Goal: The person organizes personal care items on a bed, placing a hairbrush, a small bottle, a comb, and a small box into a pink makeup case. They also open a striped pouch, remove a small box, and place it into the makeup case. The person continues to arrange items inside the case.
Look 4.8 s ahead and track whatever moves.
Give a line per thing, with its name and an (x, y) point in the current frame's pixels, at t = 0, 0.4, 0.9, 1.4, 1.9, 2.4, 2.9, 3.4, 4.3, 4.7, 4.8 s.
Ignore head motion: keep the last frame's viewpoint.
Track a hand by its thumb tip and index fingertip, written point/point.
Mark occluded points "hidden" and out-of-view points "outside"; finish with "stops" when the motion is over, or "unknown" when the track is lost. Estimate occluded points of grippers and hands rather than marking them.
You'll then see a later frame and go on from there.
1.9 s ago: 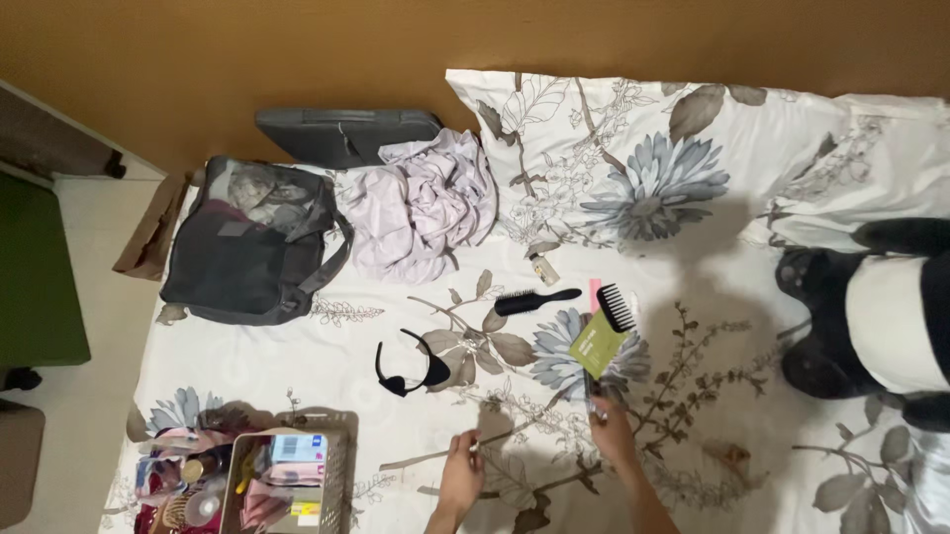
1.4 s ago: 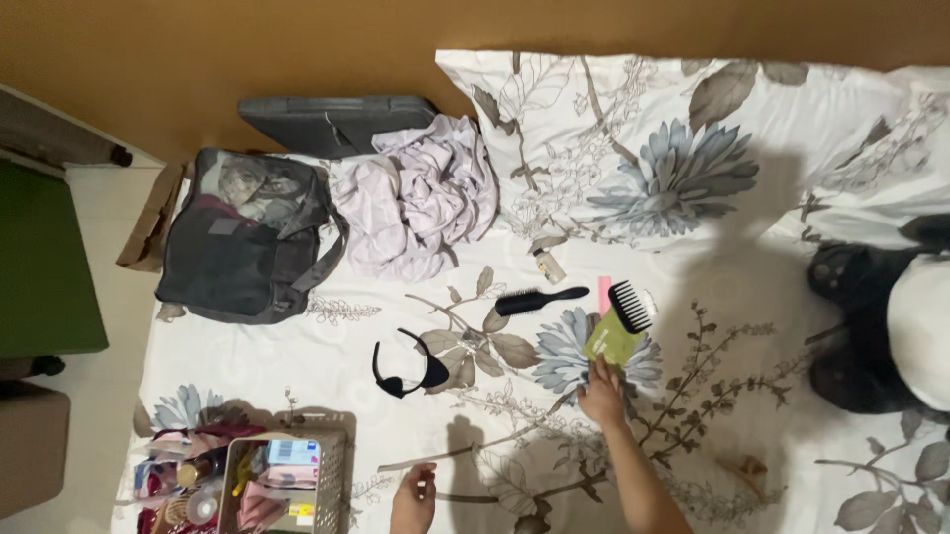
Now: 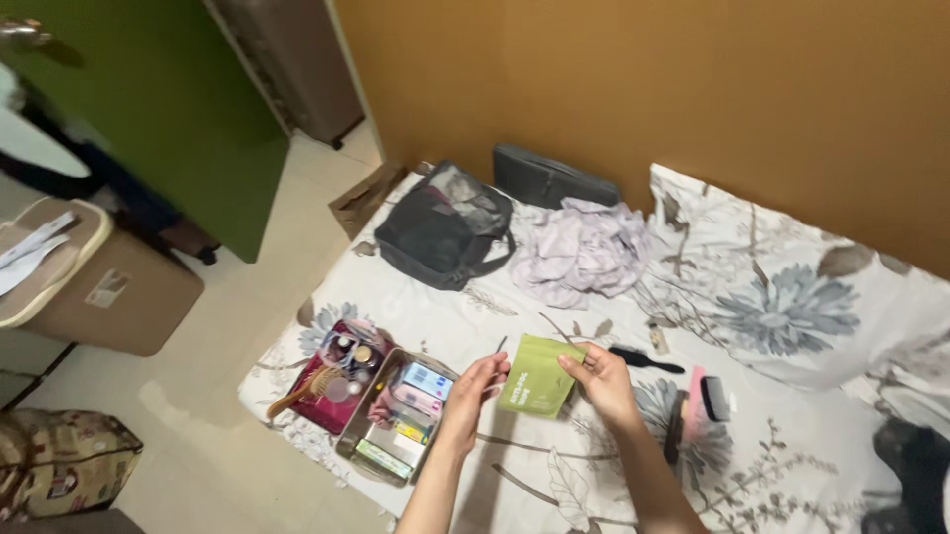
green face mask sachet: (539, 377) (482, 394) (442, 424) (363, 404) (377, 393) hidden hidden hidden hidden hidden hidden
left hand: (490, 363)/(504, 356) (463, 372)/(461, 370) (422, 429)/(422, 405) (340, 415)/(341, 406) (353, 397)/(357, 392) (384, 404)/(380, 389) (380, 384)/(386, 393) (387, 378)/(380, 357) (492, 426)/(483, 395) (484, 446)/(476, 416) (479, 453)/(474, 425)
right hand: (564, 360)/(561, 353) (486, 375)/(493, 366) (442, 418)/(432, 409) (458, 419)/(459, 412) (460, 443)/(463, 438) (473, 468)/(473, 462) (476, 477)/(476, 471) (477, 469)/(479, 454) (637, 482)/(643, 473) (631, 452)/(648, 438) (630, 452)/(648, 443)

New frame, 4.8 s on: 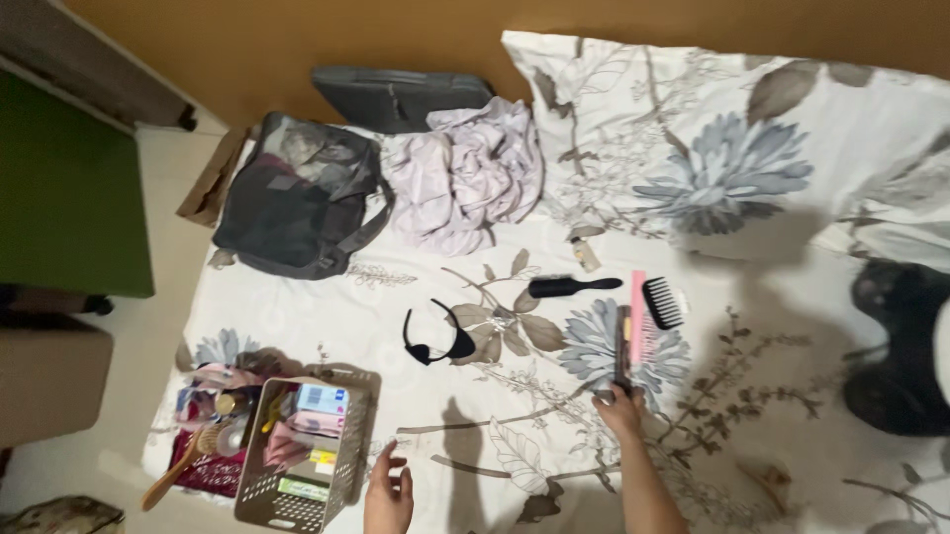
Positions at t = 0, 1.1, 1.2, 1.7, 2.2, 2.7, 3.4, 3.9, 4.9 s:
long slim dark brown box: (623, 349) (514, 441) (470, 425) (284, 437) (339, 406) (277, 477) hidden hidden hidden
left hand: (408, 470)/(394, 440) (413, 464)/(420, 450) (400, 450)/(407, 438) (207, 435)/(219, 389) (280, 432)/(282, 411) (291, 455)/(320, 451) (268, 465)/(263, 460) (278, 450)/(282, 434) (258, 458)/(243, 439)
right hand: (589, 394)/(609, 377) (531, 462)/(531, 452) (502, 456)/(503, 445) (392, 447)/(392, 419) (390, 412)/(406, 356) (304, 493)/(291, 463) (323, 522)/(319, 489) (380, 520)/(381, 487) (370, 506)/(368, 473)

